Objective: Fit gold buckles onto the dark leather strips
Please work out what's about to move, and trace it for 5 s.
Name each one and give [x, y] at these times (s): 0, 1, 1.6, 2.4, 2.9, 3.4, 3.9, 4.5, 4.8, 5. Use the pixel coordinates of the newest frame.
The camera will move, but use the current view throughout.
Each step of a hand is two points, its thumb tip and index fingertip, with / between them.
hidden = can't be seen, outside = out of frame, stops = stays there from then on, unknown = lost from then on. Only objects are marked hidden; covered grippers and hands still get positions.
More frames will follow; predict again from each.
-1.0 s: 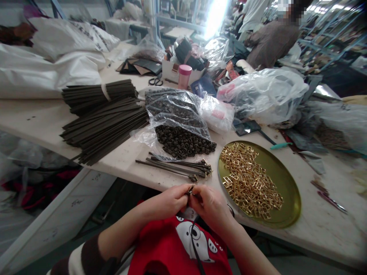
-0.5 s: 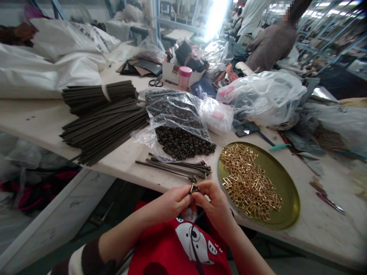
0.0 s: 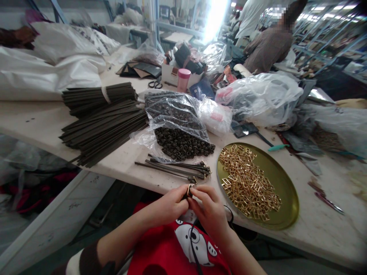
dark leather strip: [188, 193] [187, 193] [189, 191] [190, 188] [191, 183] [186, 185] [186, 172] [184, 175] [187, 175] [187, 175]
gold buckle: [189, 190] [190, 192] [191, 189] [192, 188] [194, 183] [189, 184] [188, 178] [188, 179] [190, 181] [190, 182]
small dark leather loop: hidden hidden hidden hidden hidden [204, 152] [196, 167] [191, 176] [195, 174] [195, 175]
left hand: [189, 202]/[198, 199] [191, 197]/[197, 197] [191, 193]/[190, 205] [191, 189]/[190, 193] [193, 183]/[189, 186] [188, 185]/[184, 189] [184, 173]/[182, 177] [183, 176]/[181, 180] stops
right hand: [193, 199]/[188, 192] [196, 196]/[190, 189] [198, 193]/[193, 186] [200, 186]/[199, 178] [209, 154]/[208, 154] [205, 151]/[204, 151] [198, 168]/[197, 164] [194, 179]/[192, 177] [197, 178]/[197, 174] [197, 178]/[198, 174]

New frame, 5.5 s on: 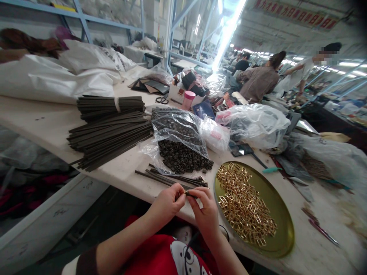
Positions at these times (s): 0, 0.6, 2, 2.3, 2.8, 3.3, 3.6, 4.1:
dark leather strip: [188, 193] [187, 196] [193, 204] [194, 204] [193, 215] [189, 212] stops
gold buckle: [191, 197] [191, 198] [200, 204] [200, 204] [203, 216] [204, 212] [203, 214] [202, 217]
small dark leather loop: [189, 193] [188, 196] [195, 204] [195, 206] [193, 209] [192, 213] [191, 215] [192, 216]
left hand: [184, 194]/[183, 198] [184, 199]/[187, 200] [192, 210]/[198, 187] [192, 212]/[200, 189] [192, 221]/[201, 197] [188, 217]/[196, 193] [189, 222]/[194, 198] [190, 221]/[196, 202]
right hand: [191, 197]/[189, 194] [197, 198]/[192, 194] [190, 209]/[190, 193] [194, 207]/[190, 199] [195, 217]/[197, 218] [197, 210]/[196, 212] [196, 213]/[195, 215] [196, 216]/[195, 217]

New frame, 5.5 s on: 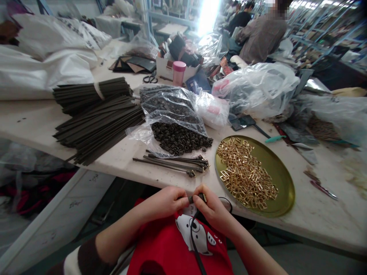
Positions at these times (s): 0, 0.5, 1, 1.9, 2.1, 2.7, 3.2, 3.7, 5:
dark leather strip: [190, 199] [189, 199] [190, 193] [191, 204] [190, 193] [178, 164] hidden hidden hidden
gold buckle: [202, 197] [199, 201] [198, 193] [199, 205] [198, 194] hidden hidden hidden hidden
small dark leather loop: [191, 196] [192, 194] [193, 193] [195, 205] hidden hidden hidden hidden hidden
dark leather strip: hidden hidden hidden hidden hidden hidden [125, 131] [136, 150] [185, 188]
left hand: [189, 201]/[185, 210] [192, 204]/[189, 216] [188, 196]/[184, 202] [187, 206]/[185, 212] [184, 195]/[183, 199] [177, 167]/[181, 162] [122, 137]/[121, 138] [133, 155]/[132, 157] [191, 188]/[188, 187]
right hand: [194, 196]/[194, 201] [194, 199]/[188, 196] [200, 188]/[193, 189] [201, 194]/[197, 198] [191, 194]/[192, 194] [189, 172]/[195, 158] [189, 173]/[194, 158] [197, 170]/[200, 157] [194, 172]/[195, 186]

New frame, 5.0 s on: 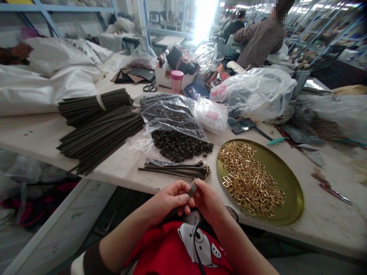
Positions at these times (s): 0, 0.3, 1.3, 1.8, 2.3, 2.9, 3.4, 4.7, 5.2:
dark leather strip: [186, 198] [176, 200] [170, 189] [179, 187] [185, 181] [187, 191] [181, 203] [187, 195] [188, 194]
small dark leather loop: hidden hidden [207, 156] [200, 160] [191, 175] [191, 184] [193, 186] [194, 185] [192, 187]
left hand: [192, 197]/[189, 196] [177, 203]/[175, 205] [181, 180]/[182, 178] [189, 177]/[191, 176] [186, 182]/[185, 191] [188, 192]/[187, 198] [187, 199]/[192, 194] [188, 197]/[191, 196] [190, 194]/[187, 197]
right hand: [195, 180]/[197, 195] [209, 175]/[212, 186] [207, 159]/[204, 160] [201, 159]/[201, 162] [193, 175]/[194, 180] [192, 184]/[195, 189] [194, 184]/[197, 189] [196, 184]/[195, 187] [194, 186]/[194, 188]

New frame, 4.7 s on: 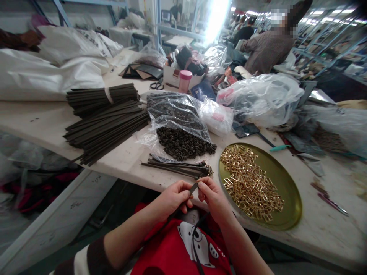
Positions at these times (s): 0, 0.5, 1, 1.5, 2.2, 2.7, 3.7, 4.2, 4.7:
dark leather strip: [190, 192] [191, 191] [192, 190] [193, 191] [187, 181] [194, 175] [197, 183] [182, 180] [182, 177]
gold buckle: hidden hidden hidden hidden hidden hidden [226, 156] [193, 184] [192, 183]
left hand: [191, 194]/[194, 193] [193, 191]/[190, 194] [194, 194]/[191, 197] [191, 193]/[190, 201] [187, 183]/[186, 195] [195, 178]/[195, 180] [197, 186]/[194, 190] [192, 182]/[191, 184] [191, 179]/[190, 183]
right hand: [199, 182]/[198, 185] [198, 184]/[197, 186] [197, 189]/[197, 190] [199, 186]/[198, 186] [214, 172]/[210, 177] [204, 170]/[205, 177] [229, 158]/[228, 160] [190, 189]/[195, 194] [193, 185]/[191, 186]

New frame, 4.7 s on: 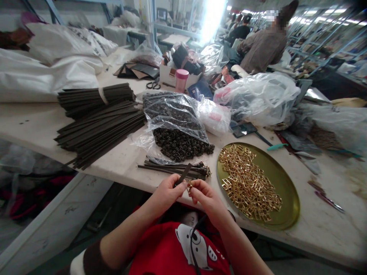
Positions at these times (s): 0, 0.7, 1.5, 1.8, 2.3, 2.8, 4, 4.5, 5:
dark leather strip: [180, 180] [185, 180] [184, 188] [184, 187] [186, 186] [187, 187] [190, 191] [188, 190] [188, 187]
gold buckle: [190, 186] [193, 185] [193, 186] [192, 189] [198, 183] [199, 185] [188, 199] hidden hidden
left hand: [188, 182]/[188, 186] [192, 181]/[189, 189] [194, 191]/[192, 195] [192, 191]/[190, 193] [185, 187]/[186, 195] [184, 190]/[183, 199] [187, 194]/[187, 200] [184, 196]/[185, 200] [184, 193]/[191, 189]
right hand: [190, 188]/[189, 190] [194, 188]/[192, 190] [196, 189]/[195, 184] [194, 191]/[194, 187] [200, 185]/[199, 179] [201, 186]/[200, 181] [193, 192]/[191, 195] [186, 195]/[188, 194] [184, 190]/[185, 195]

